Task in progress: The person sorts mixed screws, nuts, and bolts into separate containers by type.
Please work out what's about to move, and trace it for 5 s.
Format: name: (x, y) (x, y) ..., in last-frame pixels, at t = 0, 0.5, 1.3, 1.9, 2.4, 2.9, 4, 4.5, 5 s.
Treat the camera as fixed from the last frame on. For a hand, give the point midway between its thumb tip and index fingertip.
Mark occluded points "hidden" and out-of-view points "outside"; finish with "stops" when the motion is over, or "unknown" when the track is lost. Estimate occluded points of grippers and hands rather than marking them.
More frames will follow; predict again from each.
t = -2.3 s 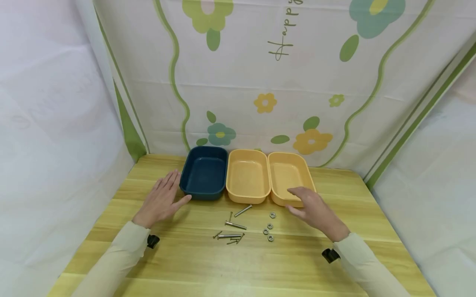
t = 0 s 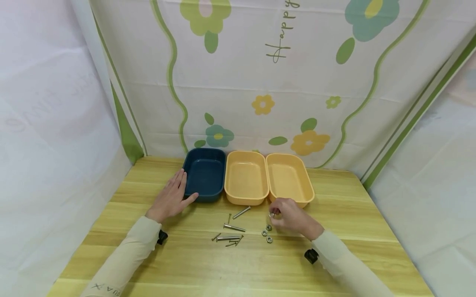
silver hex nut: (271, 214) (257, 201) (223, 184) (219, 187) (216, 189) stops
right hand: (271, 218) (256, 206) (221, 187) (207, 174) (225, 170) (249, 178) (269, 222) (268, 231) (269, 231)

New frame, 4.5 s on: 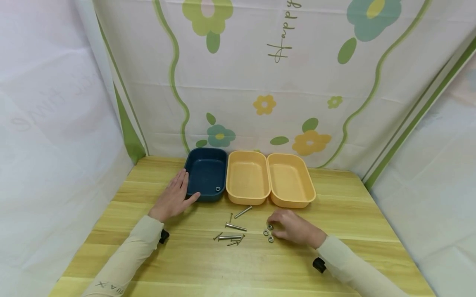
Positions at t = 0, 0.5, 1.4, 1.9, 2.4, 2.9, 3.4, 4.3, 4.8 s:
silver hex nut: (270, 227) (271, 226) (264, 204) (247, 192) (232, 180) (218, 174) (206, 175) stops
right hand: (270, 231) (270, 231) (263, 209) (246, 195) (229, 182) (215, 176) (225, 168) (266, 196) (274, 221)

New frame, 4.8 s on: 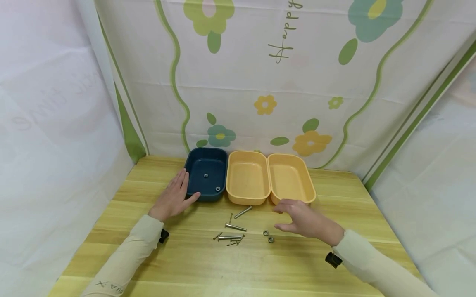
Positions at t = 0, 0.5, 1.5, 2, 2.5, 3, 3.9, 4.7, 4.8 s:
silver hex nut: (271, 239) (271, 239) (272, 239) (270, 226) (261, 209) (246, 193) (219, 175) (210, 183) (210, 183)
right hand: (274, 221) (274, 241) (271, 244) (270, 230) (261, 213) (246, 196) (218, 178) (234, 174) (236, 176)

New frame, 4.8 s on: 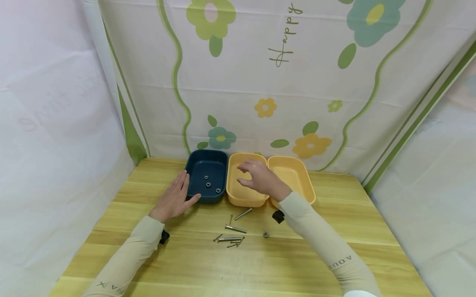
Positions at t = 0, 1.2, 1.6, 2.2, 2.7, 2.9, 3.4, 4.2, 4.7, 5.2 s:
silver hex nut: (266, 235) (266, 235) (266, 234) (265, 226) (255, 207) (250, 201) (228, 192) (211, 184) (192, 191) (192, 191)
right hand: (237, 177) (260, 225) (264, 236) (265, 231) (254, 211) (249, 205) (226, 196) (208, 188) (201, 179) (218, 174)

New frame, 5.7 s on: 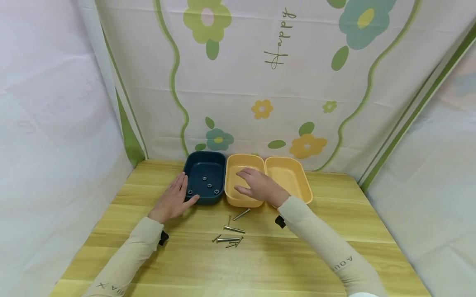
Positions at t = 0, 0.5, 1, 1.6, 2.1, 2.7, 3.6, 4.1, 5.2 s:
small brass screw: (216, 238) (216, 238) (216, 238) (216, 238) (216, 238) (216, 238) (218, 233) (217, 232) (225, 199)
right hand: (235, 182) (255, 192) (260, 192) unknown

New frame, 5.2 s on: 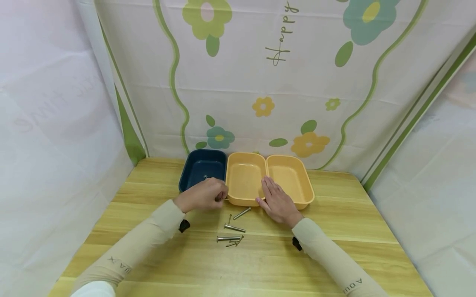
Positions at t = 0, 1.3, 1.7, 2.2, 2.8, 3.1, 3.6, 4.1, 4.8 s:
small brass screw: (230, 219) (230, 219) (230, 219) (230, 219) (230, 219) (230, 219) (225, 221) (225, 218) (233, 192)
left hand: (220, 202) (238, 183) (233, 196) (230, 214) (230, 220) (229, 222) (221, 223) (220, 216) (227, 194)

